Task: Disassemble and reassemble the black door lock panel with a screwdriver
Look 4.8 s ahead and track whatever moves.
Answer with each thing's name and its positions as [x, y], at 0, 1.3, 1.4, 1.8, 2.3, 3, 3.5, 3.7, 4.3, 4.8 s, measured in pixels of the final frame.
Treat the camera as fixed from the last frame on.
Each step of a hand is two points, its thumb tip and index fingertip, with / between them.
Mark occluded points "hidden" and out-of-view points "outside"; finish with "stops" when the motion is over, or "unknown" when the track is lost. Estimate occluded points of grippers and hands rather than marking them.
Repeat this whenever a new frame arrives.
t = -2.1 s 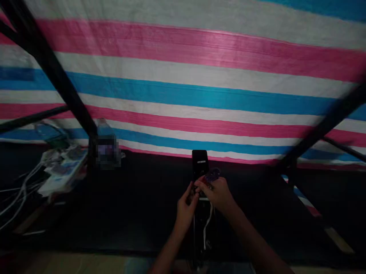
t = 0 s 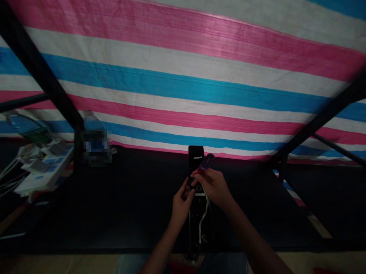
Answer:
purple-handled screwdriver: [204, 166] [213, 172] [213, 171] [208, 173] [208, 169] [202, 172] [208, 170] [207, 169] [201, 169] [210, 170]
right hand: [195, 176]/[192, 176] [200, 174]/[198, 180] [199, 174]/[198, 181] [196, 177]/[195, 183] [196, 175]/[195, 183] [194, 178]/[190, 185] [199, 175]/[194, 187] [199, 175]/[194, 185] [194, 178]/[191, 183] [201, 176]/[196, 184]

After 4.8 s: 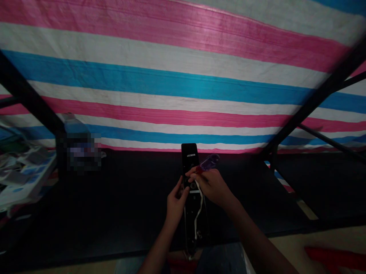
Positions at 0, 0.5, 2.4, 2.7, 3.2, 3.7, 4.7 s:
purple-handled screwdriver: [202, 167] [234, 171] [229, 191] [240, 142] [220, 129] [217, 130] [204, 127]
left hand: [188, 187]/[183, 177] [188, 195]/[188, 190] [207, 249]/[202, 209] [188, 149]/[181, 147] [192, 150]/[187, 148] stops
right hand: [193, 174]/[188, 183] [220, 177]/[215, 178] [227, 190]/[226, 191] [228, 137]/[222, 142] [211, 129]/[207, 136] [208, 131]/[205, 137] [195, 132]/[195, 133]

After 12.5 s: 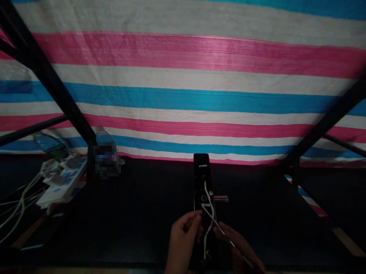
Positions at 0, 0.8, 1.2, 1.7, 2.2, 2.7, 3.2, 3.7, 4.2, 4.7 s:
purple-handled screwdriver: [240, 255] [234, 222] [231, 220] [230, 213] [208, 183] [202, 184] [201, 188] [204, 186] [210, 186] [212, 189]
left hand: [204, 215]/[202, 214] [199, 210]/[196, 200] stops
right hand: [231, 247]/[221, 234] [214, 210]/[207, 206] [214, 208]/[206, 205] [213, 204]/[206, 203] [199, 188]/[196, 194] [197, 190]/[190, 196] [197, 192]/[191, 197] [197, 191]/[192, 193] [198, 190]/[196, 189] [199, 192]/[196, 191]

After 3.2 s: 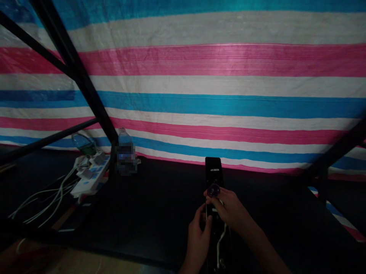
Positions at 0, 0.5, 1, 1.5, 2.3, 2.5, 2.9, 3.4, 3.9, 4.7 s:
purple-handled screwdriver: [213, 192] [217, 190] [223, 190] [225, 194] [228, 192] [230, 193] [268, 199] [244, 189] [239, 195] [232, 191]
left hand: [210, 214]/[208, 205] [211, 214]/[208, 205] [211, 214]/[208, 204] [210, 214]/[207, 205] [209, 214]/[206, 204] [209, 213]/[206, 204] [209, 210]/[208, 203] [209, 192]/[211, 189] [208, 195]/[209, 186] [207, 189]/[206, 179]
right hand: [209, 195]/[203, 200] [209, 193]/[204, 196] [211, 193]/[208, 192] [212, 195]/[208, 194] [216, 196]/[210, 197] [215, 193]/[212, 196] [242, 189]/[241, 195] [239, 188]/[238, 187] [236, 191]/[236, 189] [232, 192]/[230, 190]

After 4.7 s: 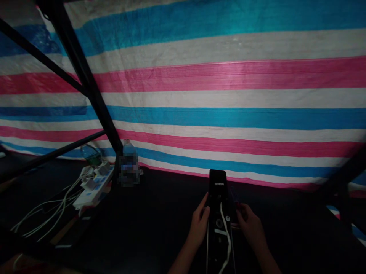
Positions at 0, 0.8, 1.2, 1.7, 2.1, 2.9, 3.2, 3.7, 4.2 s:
left hand: [210, 206]/[209, 193] [211, 208]/[208, 195] [211, 207]/[208, 195] [212, 207]/[208, 195] [212, 211]/[208, 195] [212, 213]/[209, 196] [213, 210]/[209, 195] stops

